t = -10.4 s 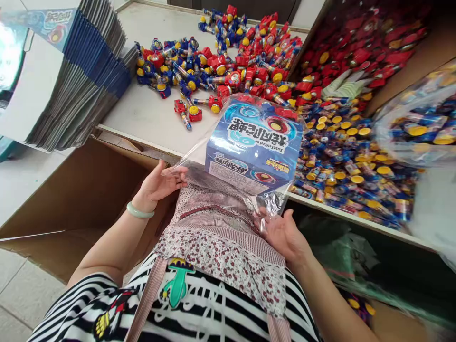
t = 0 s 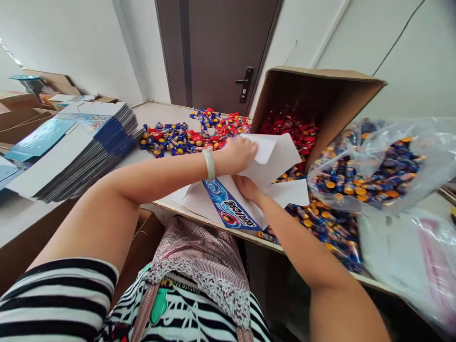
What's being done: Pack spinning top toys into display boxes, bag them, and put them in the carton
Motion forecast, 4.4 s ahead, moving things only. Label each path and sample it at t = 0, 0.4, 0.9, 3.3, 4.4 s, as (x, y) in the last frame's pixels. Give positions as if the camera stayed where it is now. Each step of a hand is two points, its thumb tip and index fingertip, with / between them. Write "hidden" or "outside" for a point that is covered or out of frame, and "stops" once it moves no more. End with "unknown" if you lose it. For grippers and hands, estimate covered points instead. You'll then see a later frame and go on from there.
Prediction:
folding display box with white lid: (239, 190) (229, 181) (224, 183) (230, 183) (220, 175)
light blue cardboard insert: hidden hidden hidden (232, 160) (224, 174)
left hand: (241, 156)/(248, 147) (233, 156)/(234, 154) (226, 159)/(227, 155) (211, 194)/(212, 186) (196, 165)/(197, 170)
right hand: (231, 169)/(228, 180) (304, 198)/(304, 190) (243, 177)/(240, 179) (265, 188)/(257, 190) (250, 177)/(245, 173)

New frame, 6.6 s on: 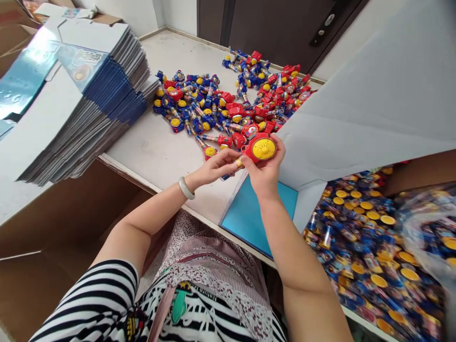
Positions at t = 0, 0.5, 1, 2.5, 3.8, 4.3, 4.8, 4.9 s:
red spinning top toy: (258, 150) (273, 174) hidden (268, 173) stops
red spinning top toy: (209, 151) (217, 156) (271, 160) (261, 190) stops
red spinning top toy: (223, 143) (223, 143) (223, 143) (264, 216) hidden (255, 210) stops
red spinning top toy: hidden (240, 140) (240, 140) (239, 141) (258, 196) (277, 247) (255, 237) (248, 235)
blue spinning top toy: hidden hidden hidden hidden hidden hidden (196, 133) (200, 152)
blue spinning top toy: hidden hidden hidden hidden hidden hidden (194, 147) (199, 167)
left hand: (231, 157)/(232, 154) (204, 157)/(206, 154) (253, 181)/(252, 171) (233, 146)/(241, 137) (234, 180)/(249, 167) (203, 114)/(186, 103) (203, 139)/(198, 124) (205, 157)/(204, 142)
right hand: (246, 158)/(278, 132) (262, 176)/(279, 165) (258, 178)/(295, 155) (259, 218)/(283, 213) (244, 187)/(261, 168) (258, 242)/(284, 239) unknown

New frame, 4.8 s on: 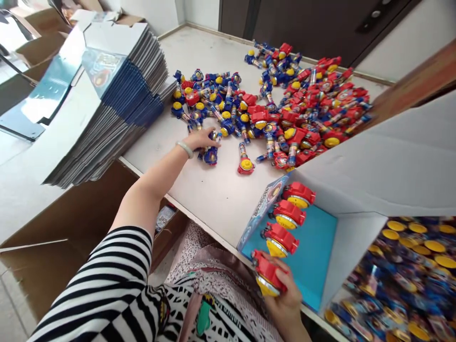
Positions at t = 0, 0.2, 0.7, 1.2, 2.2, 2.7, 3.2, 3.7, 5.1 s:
red spinning top toy: (279, 278) (270, 272) (269, 279) stops
blue spinning top toy: hidden (210, 135) (220, 142) outside (353, 222) (325, 215) stops
blue spinning top toy: (213, 139) (216, 161) (213, 171) (218, 183) (404, 244) (368, 238) (361, 235) stops
blue spinning top toy: (210, 156) (215, 178) (221, 203) (221, 203) (217, 201) (216, 200) (254, 179) (372, 240) hidden
blue spinning top toy: hidden (197, 150) hidden hidden (200, 169) (200, 169) (200, 169) (200, 169) (357, 251)
left hand: (221, 146)/(215, 129) (222, 166)/(222, 149) (216, 149)/(214, 142) (234, 177)/(225, 166) (359, 247)/(355, 200) (209, 189)/(228, 195) (245, 193)/(243, 195) (339, 253)/(315, 231) (390, 245)/(400, 262)

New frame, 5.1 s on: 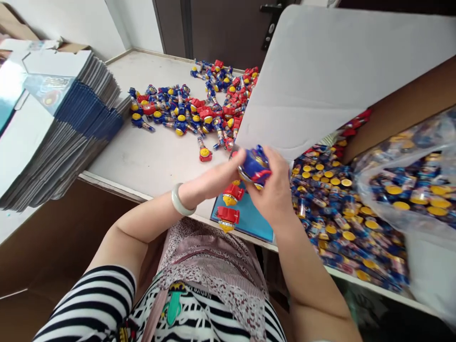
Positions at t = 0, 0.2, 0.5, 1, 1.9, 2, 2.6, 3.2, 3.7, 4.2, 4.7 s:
blue spinning top toy: (254, 166) (309, 186) (295, 197) (290, 198) (286, 193) (283, 190) (282, 193) (281, 198) stops
blue spinning top toy: hidden hidden (184, 120) (186, 127) (159, 163) (160, 159) (262, 199) (277, 209) (265, 204) (263, 205) (254, 203)
blue spinning top toy: hidden hidden hidden hidden (193, 168) (193, 168) (193, 168) (193, 168) (193, 161) (202, 162) (208, 165)
left hand: (249, 147)/(271, 164) (237, 150)/(239, 160) (194, 132)/(189, 124) (195, 137)/(190, 129) (156, 157)/(153, 150) (147, 153)/(151, 142) (275, 213)/(293, 175) (196, 174)/(187, 163) (187, 177)/(184, 169) (195, 181)/(188, 170) (197, 181)/(193, 172)
right hand: (244, 177)/(257, 144) (285, 190)/(313, 167) (283, 201)/(305, 188) (282, 204)/(295, 191) (279, 198)/(289, 183) (281, 196)/(288, 179) (261, 226)/(276, 182) (260, 212)/(287, 196) (252, 207)/(275, 199) (256, 209)/(274, 199) (250, 208)/(262, 194)

